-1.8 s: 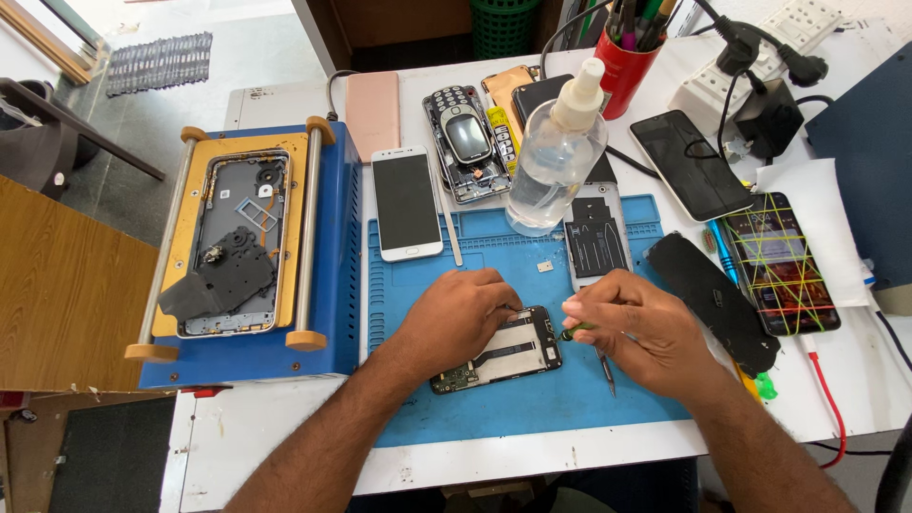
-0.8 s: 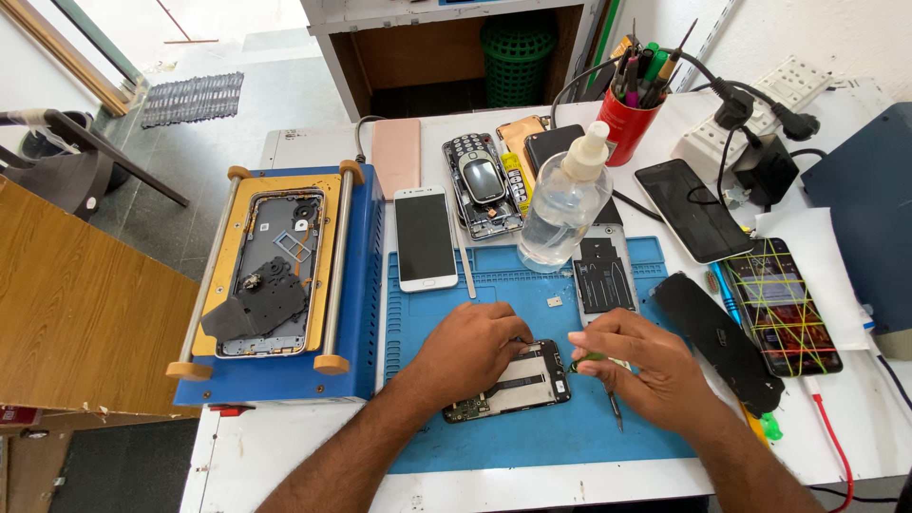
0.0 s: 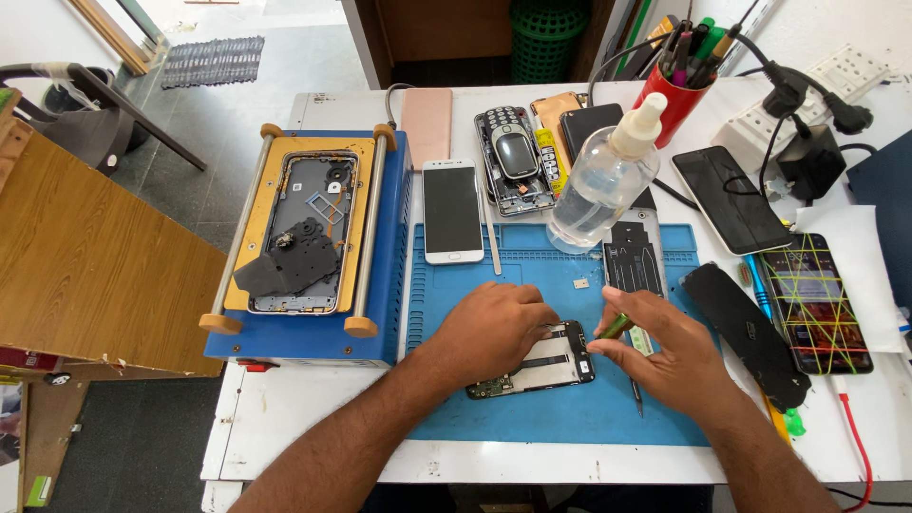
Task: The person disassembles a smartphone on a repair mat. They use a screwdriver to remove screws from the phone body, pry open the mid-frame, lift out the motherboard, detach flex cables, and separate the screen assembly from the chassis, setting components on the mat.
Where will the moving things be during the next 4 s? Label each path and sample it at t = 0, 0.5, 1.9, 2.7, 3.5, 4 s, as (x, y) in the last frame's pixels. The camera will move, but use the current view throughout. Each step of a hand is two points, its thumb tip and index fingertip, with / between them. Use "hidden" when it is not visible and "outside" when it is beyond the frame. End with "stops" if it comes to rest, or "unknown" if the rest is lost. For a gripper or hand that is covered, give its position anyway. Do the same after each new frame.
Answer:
green precision screwdriver: (611, 331) (624, 324) (639, 309) (647, 301) (605, 316) hidden
left hand: (542, 335)/(551, 325) (570, 372)/(574, 347) (572, 384)/(573, 331) (308, 225)/(304, 219) (313, 218)/(309, 212) (325, 231)/(323, 227)
right hand: (595, 353)/(603, 286) (619, 342)/(649, 288) (641, 323)/(662, 258) (640, 315)/(667, 251) (597, 324)/(587, 295) (324, 248)/(312, 204)

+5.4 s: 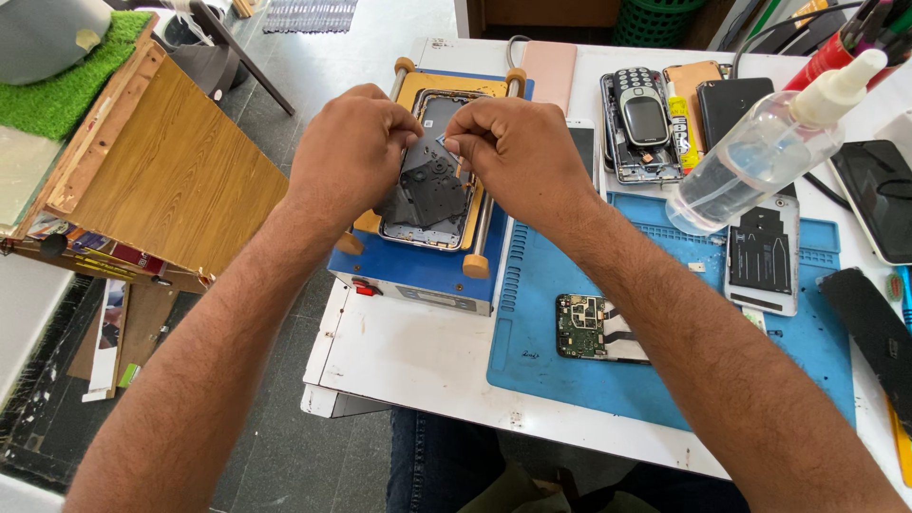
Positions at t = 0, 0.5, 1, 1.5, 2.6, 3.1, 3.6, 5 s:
green precision screwdriver: hidden hidden hidden hidden hidden hidden (724, 330) (722, 238)
left hand: (412, 131)/(414, 133) (437, 151)/(429, 144) (407, 147)/(402, 142) (412, 145)/(405, 146) (404, 142)/(402, 139) (427, 157)/(423, 162) (671, 282)/(663, 281) (673, 273)/(681, 259)
right hand: (452, 139)/(451, 143) (442, 127)/(438, 128) (439, 142)/(435, 142) (423, 155)/(423, 138) (435, 165)/(439, 163) (437, 163)/(445, 151) (717, 289)/(702, 267) (707, 265)/(757, 187)

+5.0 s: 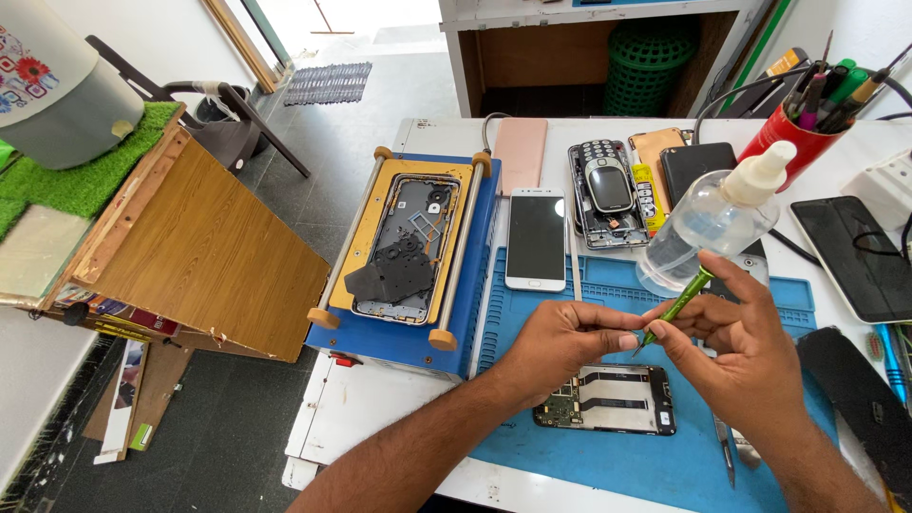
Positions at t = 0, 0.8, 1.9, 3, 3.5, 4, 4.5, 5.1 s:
green precision screwdriver: (674, 308) (689, 305) (688, 310) (612, 330) stops
left hand: (632, 342)/(642, 327) (634, 342)/(643, 334) (633, 346)/(642, 342) (612, 378)/(622, 364) (612, 377)/(622, 365) (611, 375)/(619, 361) stops
right hand: (663, 334)/(702, 258) (674, 324)/(726, 257) (675, 330)/(733, 260) outside outside outside outside outside

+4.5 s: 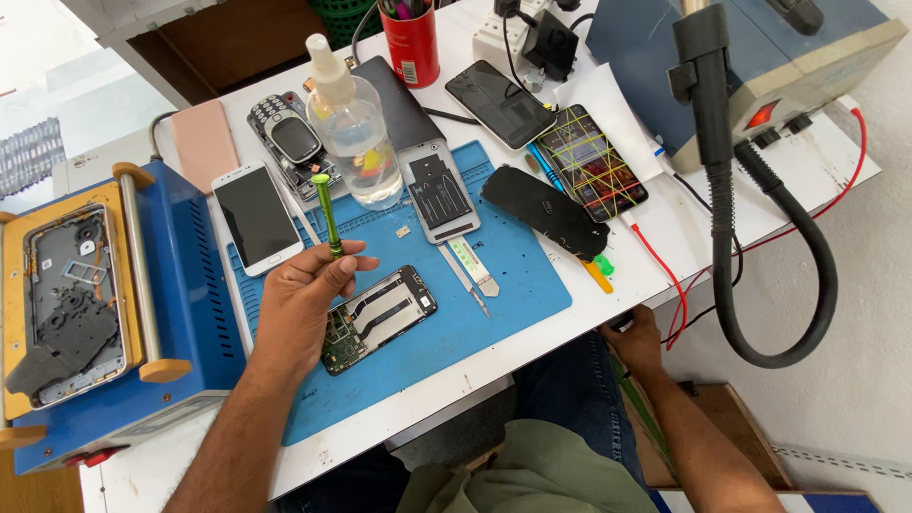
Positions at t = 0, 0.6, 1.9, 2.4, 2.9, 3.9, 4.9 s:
green precision screwdriver: (331, 224) (323, 223) (324, 215) (323, 213) (326, 212) (335, 213) (377, 216)
black smartphone with call screen: hidden hidden hidden hidden hidden (628, 362) (555, 159)
left hand: (350, 259)/(361, 247) (346, 259)/(355, 247) (346, 254)/(356, 241) (345, 252)/(356, 239) (345, 250)/(356, 238) (352, 251)/(362, 240) (378, 265)/(388, 250)
right hand: (577, 304)/(617, 277) (566, 315)/(620, 282) (574, 320)/(595, 284) (572, 320)/(591, 283) (569, 314)/(581, 280) (635, 398)/(650, 345) (526, 227)/(548, 168)

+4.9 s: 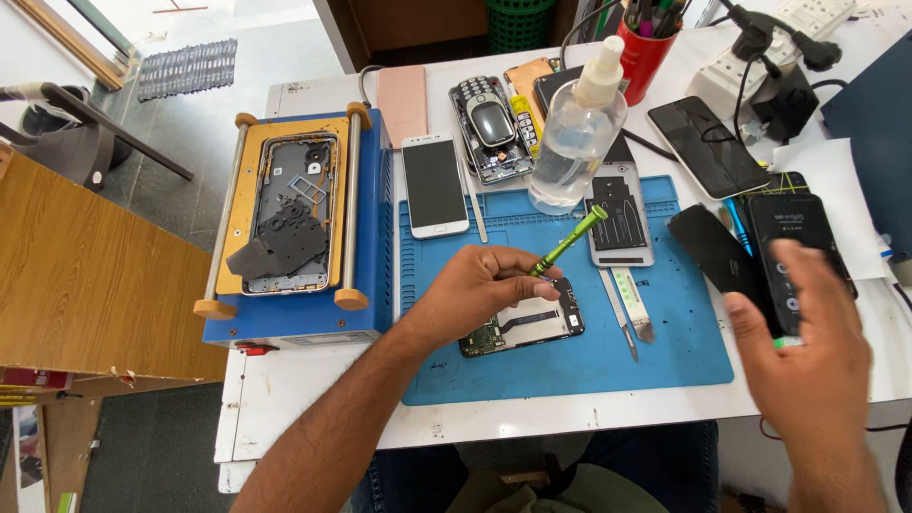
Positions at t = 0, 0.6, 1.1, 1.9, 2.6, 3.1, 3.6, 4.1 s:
green precision screwdriver: (564, 244) (569, 214) (593, 205) (606, 203) (590, 198) (585, 200) (589, 198) (608, 190)
left hand: (551, 294)/(558, 280) (514, 236)/(539, 231) (533, 251)/(538, 253) (534, 258)/(529, 253) (427, 251)/(435, 234) (259, 181)/(263, 182) (229, 161)/(243, 139) (479, 359)/(466, 305)
right hand: (718, 310)/(774, 258) (578, 198)/(570, 150) (601, 202)/(608, 147) (602, 210)/(644, 140) (584, 206)/(611, 143) (577, 208)/(598, 146) (582, 208)/(610, 140) (603, 193)/(635, 135)

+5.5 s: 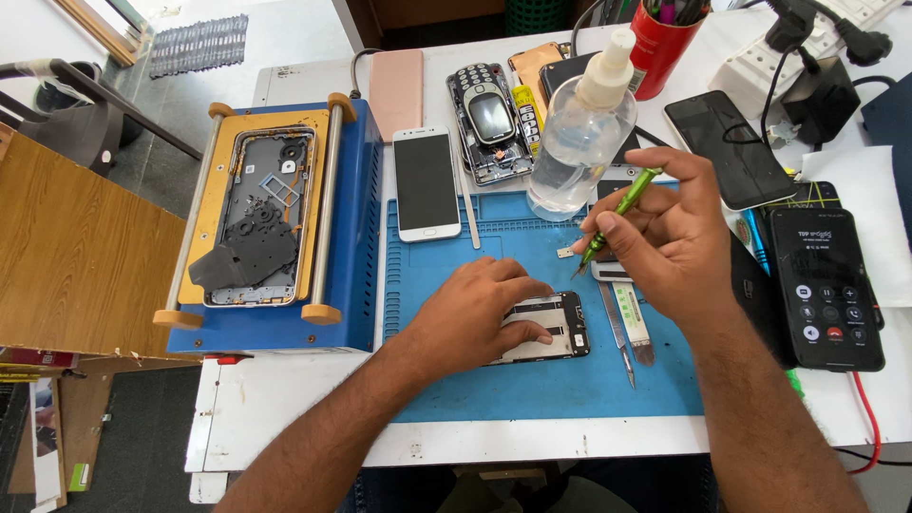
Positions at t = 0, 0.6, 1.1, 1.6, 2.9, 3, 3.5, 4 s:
green precision screwdriver: (614, 219) (581, 236) (573, 235) (628, 209) (606, 356) (611, 351) (606, 344) (616, 343)
left hand: (544, 340)/(543, 299) (548, 313)/(544, 305) (540, 297)/(541, 292) (559, 382)/(565, 320) (552, 384)/(566, 322) stops
right hand: (611, 220)/(636, 161) (569, 241)/(598, 179) (559, 254)/(584, 183) (608, 222)/(668, 145) (584, 365)/(608, 333) (594, 362)/(611, 331) (604, 363)/(608, 318) (612, 357)/(618, 316)

